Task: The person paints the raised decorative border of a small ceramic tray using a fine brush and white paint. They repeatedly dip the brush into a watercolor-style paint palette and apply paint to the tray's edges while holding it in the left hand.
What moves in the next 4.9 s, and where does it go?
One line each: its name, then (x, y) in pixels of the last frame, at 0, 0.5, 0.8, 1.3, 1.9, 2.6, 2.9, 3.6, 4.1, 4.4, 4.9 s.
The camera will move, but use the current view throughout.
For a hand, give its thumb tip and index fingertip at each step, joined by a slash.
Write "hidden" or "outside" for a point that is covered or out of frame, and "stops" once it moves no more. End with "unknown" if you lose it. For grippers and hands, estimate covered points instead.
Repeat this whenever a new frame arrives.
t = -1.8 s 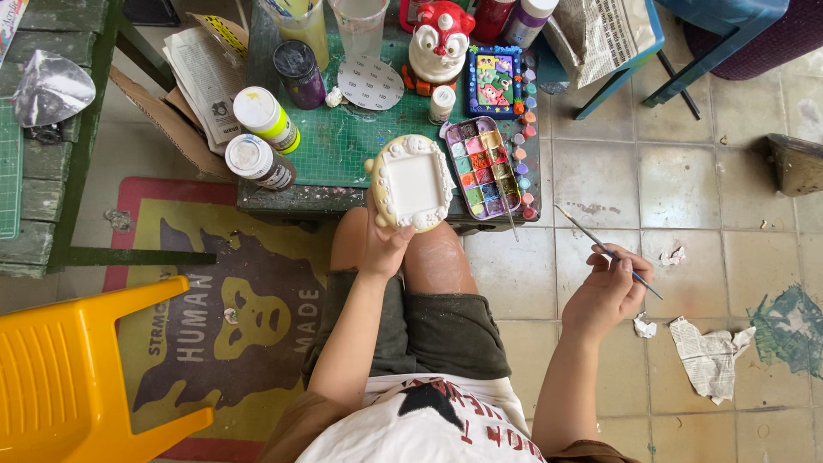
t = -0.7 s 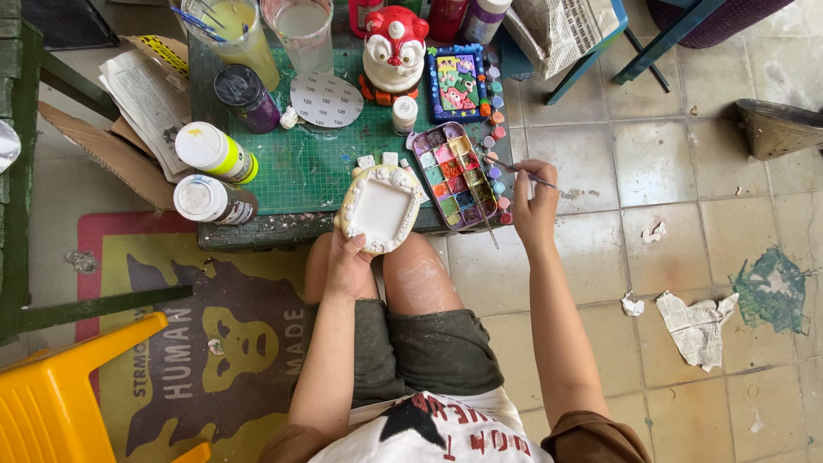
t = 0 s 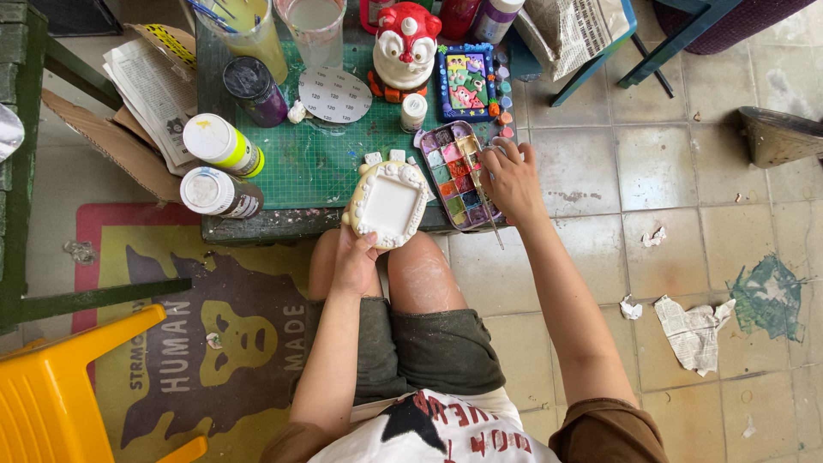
small white and yellow ceramic tray: (388, 203) (389, 204) (389, 205) (387, 204) (386, 204) (387, 203) (388, 204) (385, 206) (398, 228) (411, 268) (401, 277)
fine blue-handled paintbrush: (494, 149) (497, 150) (497, 153) (507, 142) (512, 150) (521, 160) (526, 173) (524, 175) (567, 254) (620, 301) (596, 397)
left hand: (373, 236)/(362, 195) (373, 235)/(363, 195) (373, 234)/(362, 195) (373, 235)/(363, 196) (373, 234)/(362, 198) (373, 234)/(362, 197) (372, 234)/(363, 199) (370, 234)/(364, 203) (378, 277)/(367, 219) (392, 334)/(369, 252) (416, 352)/(356, 278)
right hand: (484, 165)/(482, 155) (485, 164)/(486, 160) (489, 157)/(491, 153) (497, 143)/(498, 141) (500, 150)/(500, 148) (511, 156)/(511, 157) (513, 171)/(514, 165) (537, 178)/(531, 186) (604, 287)/(592, 276) (640, 335)/(645, 324) (615, 426)/(610, 398)

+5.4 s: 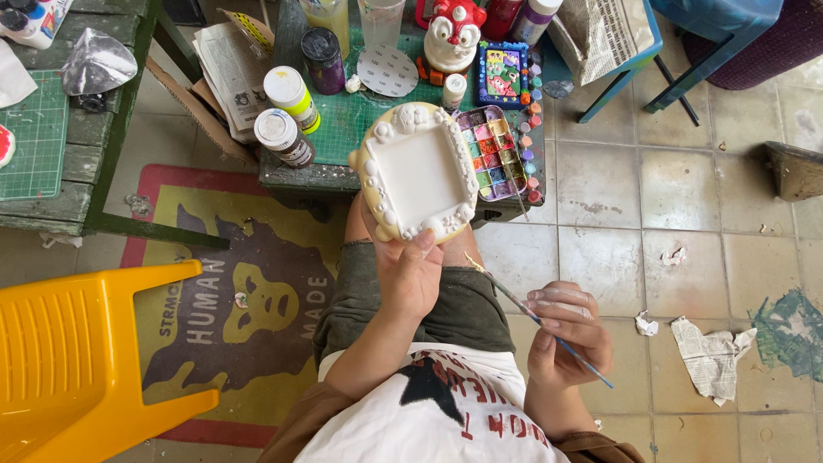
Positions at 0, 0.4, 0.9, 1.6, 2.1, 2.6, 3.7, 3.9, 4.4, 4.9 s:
fine blue-handled paintbrush: (538, 319) (523, 315) (509, 317) (515, 317) (511, 319) (511, 320) (500, 324) (500, 324) (507, 320) (513, 324)
left hand: (431, 238)/(379, 183) (429, 243)/(371, 185) (431, 246)/(369, 185) (431, 250)/(369, 190) (430, 247)/(370, 189) (429, 250)/(369, 190) (426, 250)/(366, 187) (427, 249)/(364, 186) (426, 253)/(368, 195) (423, 255)/(365, 193)
right hand: (544, 328)/(555, 322) (525, 323)/(544, 320) (508, 321)/(528, 319) (514, 322)/(534, 320) (512, 325)/(531, 321) (509, 324)/(529, 323) (500, 327)/(517, 325) (497, 326)/(515, 326) (505, 324)/(525, 324) (512, 333)/(532, 329)

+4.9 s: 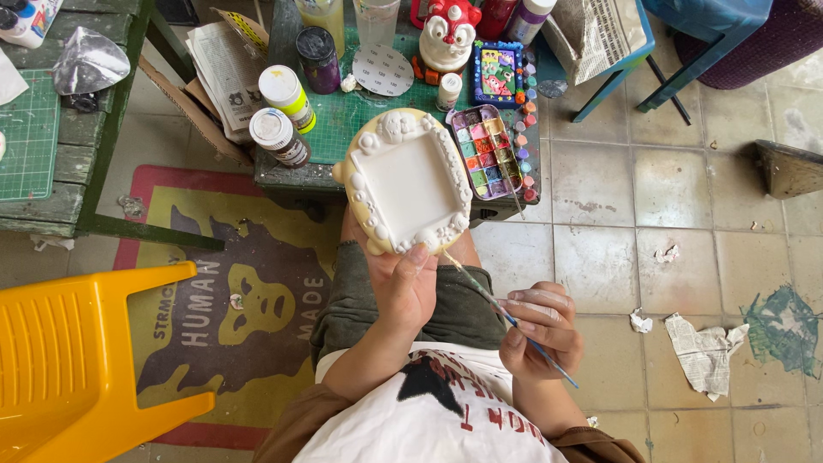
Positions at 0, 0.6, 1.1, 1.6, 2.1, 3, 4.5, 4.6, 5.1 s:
fine blue-handled paintbrush: (512, 320) (514, 314) (518, 317) (529, 327) (533, 321) (504, 323) (515, 321) stops
right hand: (510, 329)/(531, 325) (515, 321)/(533, 319) (517, 325)/(536, 323) (533, 335)/(550, 332) (540, 333)/(553, 325) (504, 334)/(522, 329) (514, 330)/(534, 328) stops

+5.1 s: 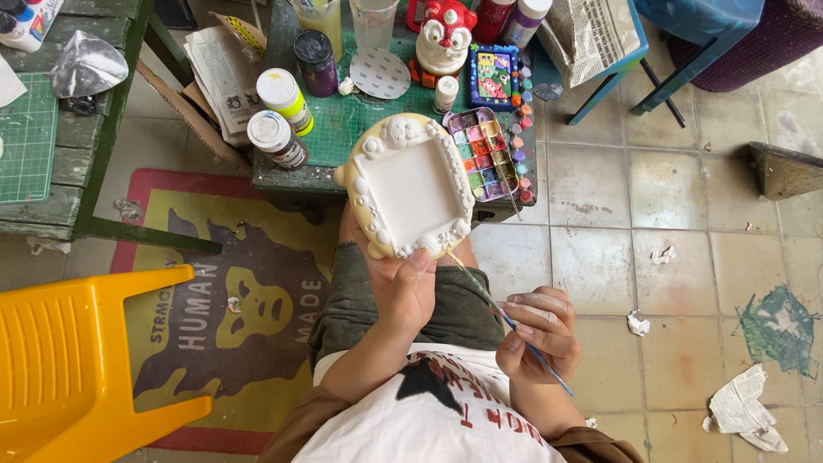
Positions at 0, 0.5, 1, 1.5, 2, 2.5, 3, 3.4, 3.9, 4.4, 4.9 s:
fine blue-handled paintbrush: (512, 324) (527, 318) (522, 318) (521, 319) (520, 319) (524, 316) (528, 314) (535, 310) (534, 312) (541, 311) (525, 322)
left hand: (424, 256)/(364, 195) (424, 260)/(364, 197) (422, 261)/(366, 202) (421, 262)/(369, 203) (421, 260)/(368, 201) (419, 262)/(362, 201) (419, 263)/(364, 201) (418, 260)/(375, 204) (419, 259)/(379, 203) (419, 258)/(379, 197) (420, 250)/(398, 201)
right hand: (510, 332)/(528, 327) (531, 325)/(545, 324) (526, 322)/(541, 321) (525, 322)/(539, 321) (521, 325)/(537, 322) (529, 318)/(541, 317) (533, 317)/(548, 316) (538, 312)/(550, 313) (541, 314)/(553, 315) (547, 322)/(560, 318) (530, 329)/(543, 326)

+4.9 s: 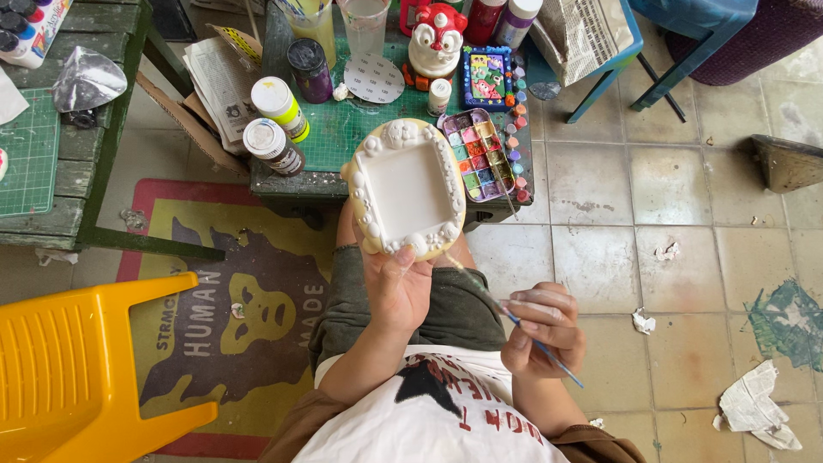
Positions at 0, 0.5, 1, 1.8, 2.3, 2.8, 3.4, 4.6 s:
small white and yellow ceramic tray: (406, 190) (406, 189) (429, 185) (467, 215) (469, 207) (463, 176) (426, 146) (438, 157)
fine blue-handled paintbrush: (514, 320) (511, 325) (605, 292) (566, 210) (553, 198) (534, 194) (536, 155) (563, 146)
left hand: (409, 251)/(388, 203) (410, 249)/(377, 199) (420, 244)/(388, 172) (431, 240)/(436, 185) (433, 224)/(442, 172) (422, 176)/(428, 155) (386, 150)/(397, 138) (401, 161)/(404, 144)
right hand: (520, 327)/(532, 324) (517, 335)/(530, 328) (615, 309)/(622, 303) (540, 215)/(559, 230) (517, 215)/(551, 219) (527, 192)/(534, 205) (533, 155)/(530, 149) (567, 154)/(565, 144)

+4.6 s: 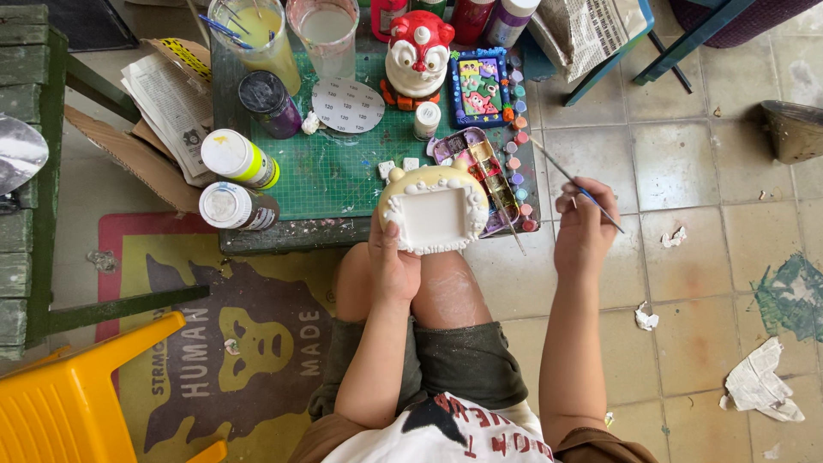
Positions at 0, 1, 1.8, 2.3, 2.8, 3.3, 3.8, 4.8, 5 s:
small white and yellow ceramic tray: (433, 211) (461, 259) (466, 272) (472, 278) stops
fine blue-handled paintbrush: (577, 185) (596, 311) (599, 357) (545, 363) stops
left hand: (391, 225)/(391, 195) (424, 279)/(410, 226) (411, 285)/(417, 243) (420, 292)/(421, 250) (423, 292)/(423, 252) (423, 294)/(420, 252) stops
right hand: (583, 194)/(581, 182) (609, 319)/(612, 313) (612, 364)/(619, 353) (541, 360)/(552, 354) (527, 356)/(539, 356) (529, 357)/(537, 359) (531, 357)/(540, 357) (530, 351)/(540, 354) (534, 359)/(545, 356)

